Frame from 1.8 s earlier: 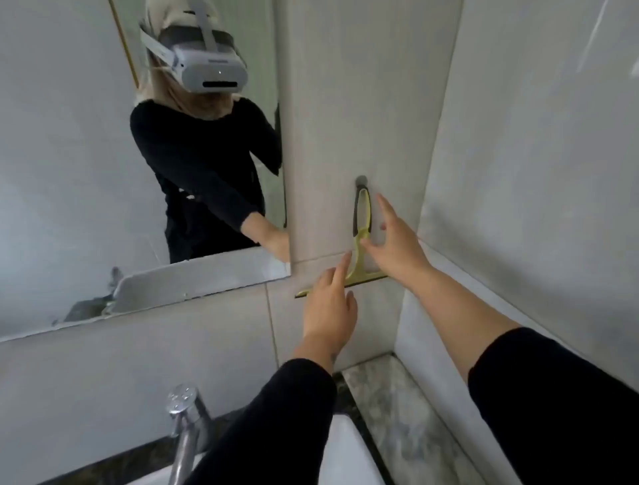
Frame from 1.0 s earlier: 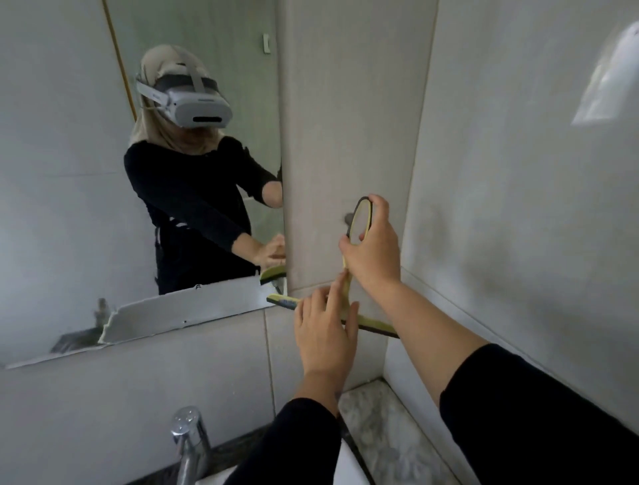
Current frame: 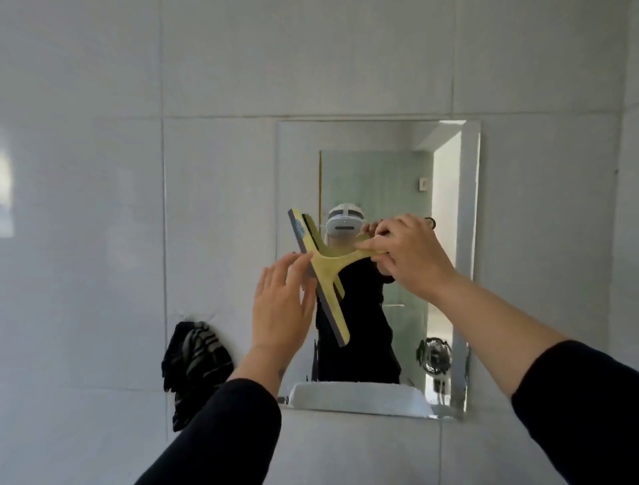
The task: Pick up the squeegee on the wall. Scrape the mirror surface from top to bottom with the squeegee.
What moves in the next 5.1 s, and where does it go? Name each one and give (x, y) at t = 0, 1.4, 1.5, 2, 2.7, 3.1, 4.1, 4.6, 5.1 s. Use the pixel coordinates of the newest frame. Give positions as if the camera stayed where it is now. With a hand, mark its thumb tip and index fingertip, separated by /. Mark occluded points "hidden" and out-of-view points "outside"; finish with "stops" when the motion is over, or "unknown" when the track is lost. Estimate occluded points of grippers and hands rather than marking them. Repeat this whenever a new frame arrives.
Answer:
yellow squeegee: (344, 260) (332, 136) (343, 137) (417, 148) (441, 190) (382, 200) (386, 194) (448, 206) (428, 237)
left hand: (311, 279)/(309, 254) (311, 288)/(304, 239) (310, 288)/(302, 239) (309, 285)/(301, 240) (316, 287)/(303, 242) (316, 279)/(305, 240) (323, 280)/(304, 240) (326, 285)/(305, 245) (319, 287)/(302, 247)
right hand: (373, 260)/(358, 247) (352, 136)/(332, 121) (364, 138)/(343, 121) (444, 163)/(419, 139) (431, 212)/(444, 185) (366, 219)/(388, 198) (412, 204)/(385, 181) (461, 230)/(453, 199) (409, 253)/(431, 235)

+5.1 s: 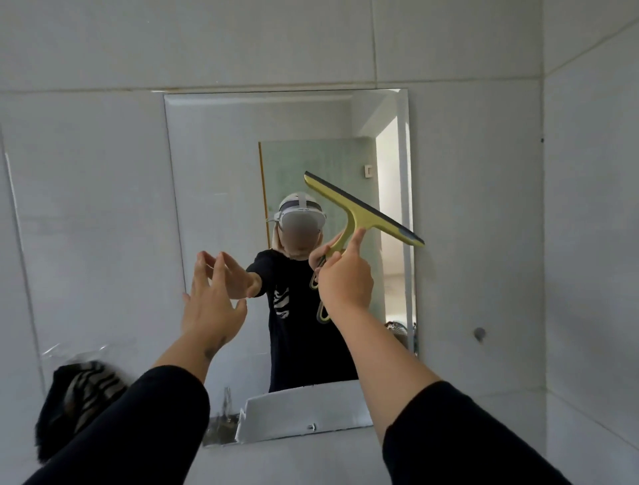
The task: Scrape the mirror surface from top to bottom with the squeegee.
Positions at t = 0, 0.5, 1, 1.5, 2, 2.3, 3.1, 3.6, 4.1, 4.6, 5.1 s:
yellow squeegee: (361, 227) (270, 248) (275, 261) (338, 269) (371, 283) (356, 295) (247, 326) (326, 311) (393, 308) (385, 342) (285, 353)
left hand: (243, 299)/(216, 253) (207, 315)/(178, 271) (206, 313)/(203, 265) (235, 275)/(229, 237) (240, 274)/(230, 238) (239, 275)/(230, 238) (214, 270)/(215, 239) (258, 275)/(255, 240) (269, 279)/(260, 240) (265, 280)/(259, 239) (236, 280)/(235, 238)
right hand: (341, 248)/(366, 224) (256, 272)/(272, 247) (314, 287)/(274, 253) (371, 293)/(343, 259) (366, 323)/(374, 281) (336, 328)/(359, 293) (267, 372)/(252, 318) (367, 343)/(330, 300) (412, 350)/(397, 303) (357, 367)/(388, 338) (260, 391)/(287, 349)

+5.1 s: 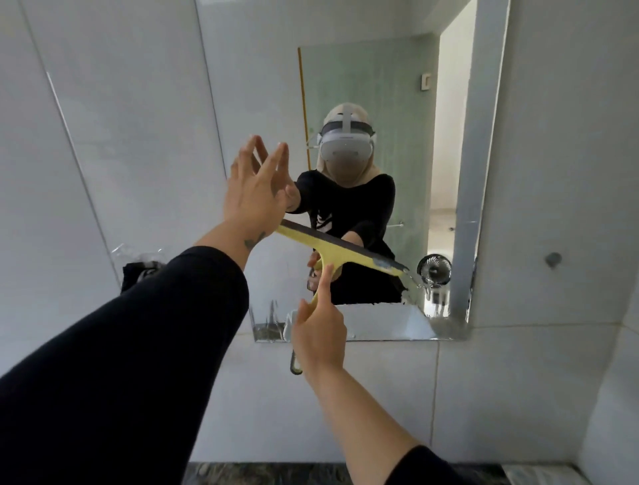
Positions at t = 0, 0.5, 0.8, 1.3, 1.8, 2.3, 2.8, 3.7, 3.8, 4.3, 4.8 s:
yellow squeegee: (330, 263) (309, 289) (374, 283) (456, 295) (418, 327) (360, 330) (288, 345) (380, 328) (392, 327) (429, 338) (443, 366)
left hand: (279, 187)/(277, 139) (286, 212)/(280, 167) (306, 222)/(300, 178) (310, 230)/(302, 181) (309, 231)/(302, 182) (311, 228)/(302, 181) (309, 232)/(302, 183) (319, 236)/(306, 192) (330, 246)/(320, 205) (360, 281)/(351, 240) (359, 282)/(350, 240)
right hand: (306, 296)/(333, 260) (343, 324)/(315, 274) (417, 318)/(376, 270) (457, 340)/(459, 292) (387, 348)/(420, 322) (328, 356)/(361, 326) (275, 383)/(292, 338) (424, 358)/(381, 315) (437, 361)/(393, 317) (448, 383)/(436, 333) (456, 414)/(450, 360)

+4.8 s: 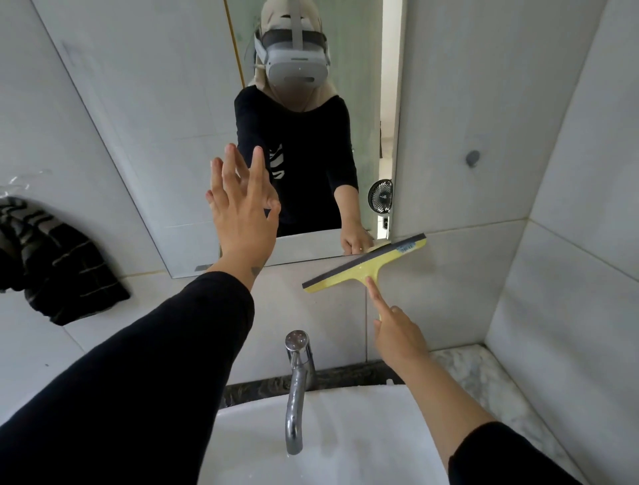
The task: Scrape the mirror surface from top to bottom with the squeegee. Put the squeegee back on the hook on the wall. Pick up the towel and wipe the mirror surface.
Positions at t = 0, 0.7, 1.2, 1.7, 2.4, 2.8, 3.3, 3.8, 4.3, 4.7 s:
yellow squeegee: (368, 277) (412, 306) (406, 287) (466, 255) (464, 242) (458, 239) (458, 239) hidden hidden hidden
black striped towel: (55, 262) (55, 262) (55, 262) (55, 262) (55, 262) (55, 262) (55, 262) (28, 258) (36, 238) (55, 97)
left hand: (274, 200)/(255, 150) (382, 231)/(361, 182) (349, 230)/(332, 202) (394, 276)/(398, 266) (416, 289)/(409, 257) (342, 275)/(339, 253) (47, 295)/(45, 270) outside outside outside
right hand: (379, 318)/(373, 270) (457, 303)/(410, 278) (479, 219)/(539, 218) (469, 173)/(489, 163) (456, 181)/(475, 165) (388, 208)/(406, 187) (107, 241)/(113, 215) (48, 249)/(40, 203) (51, 209)/(13, 181) (39, 25)/outside

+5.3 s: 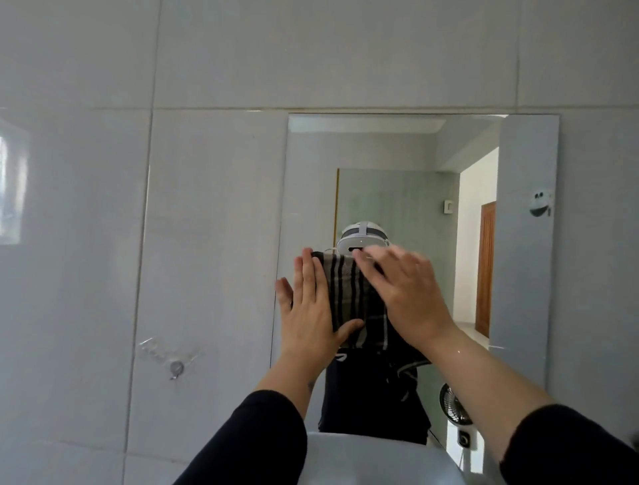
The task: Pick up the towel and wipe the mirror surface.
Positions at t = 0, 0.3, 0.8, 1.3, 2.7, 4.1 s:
black striped towel: (359, 308) (361, 314) (339, 299) (300, 171) (373, 197) (485, 311)
left hand: (362, 315)/(313, 254) (359, 321)/(312, 258) (329, 325)/(293, 273) (308, 300)/(271, 261) (316, 314)/(273, 259) (318, 340)/(272, 262)
right hand: (382, 276)/(360, 248) (368, 294)/(336, 271) (317, 302)/(314, 260) (278, 169)/(288, 130) (358, 189)/(365, 154) (469, 295)/(481, 256)

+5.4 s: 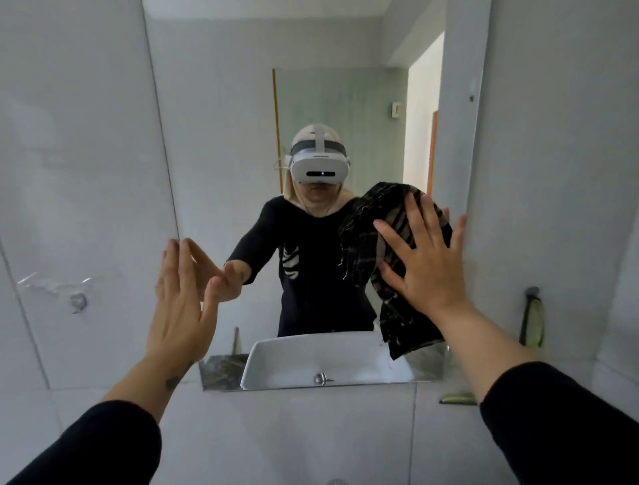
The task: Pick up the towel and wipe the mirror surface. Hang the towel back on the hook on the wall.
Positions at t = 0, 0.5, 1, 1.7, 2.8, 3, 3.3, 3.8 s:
black striped towel: (394, 260) (377, 281) (242, 322) (397, 325) (230, 368) (203, 368) (71, 409) outside
left hand: (215, 277)/(181, 240) (209, 276)/(183, 239) (186, 319)/(166, 283) (221, 370)/(182, 321) (176, 364)/(171, 346) (141, 348)/(151, 343) (71, 322)/(81, 322) outside
right hand: (380, 257)/(378, 212) (361, 278)/(359, 236) (225, 331)/(200, 300) (383, 335)/(377, 290) (216, 369)/(184, 339) (193, 385)/(171, 340) (113, 394)/(142, 338) outside

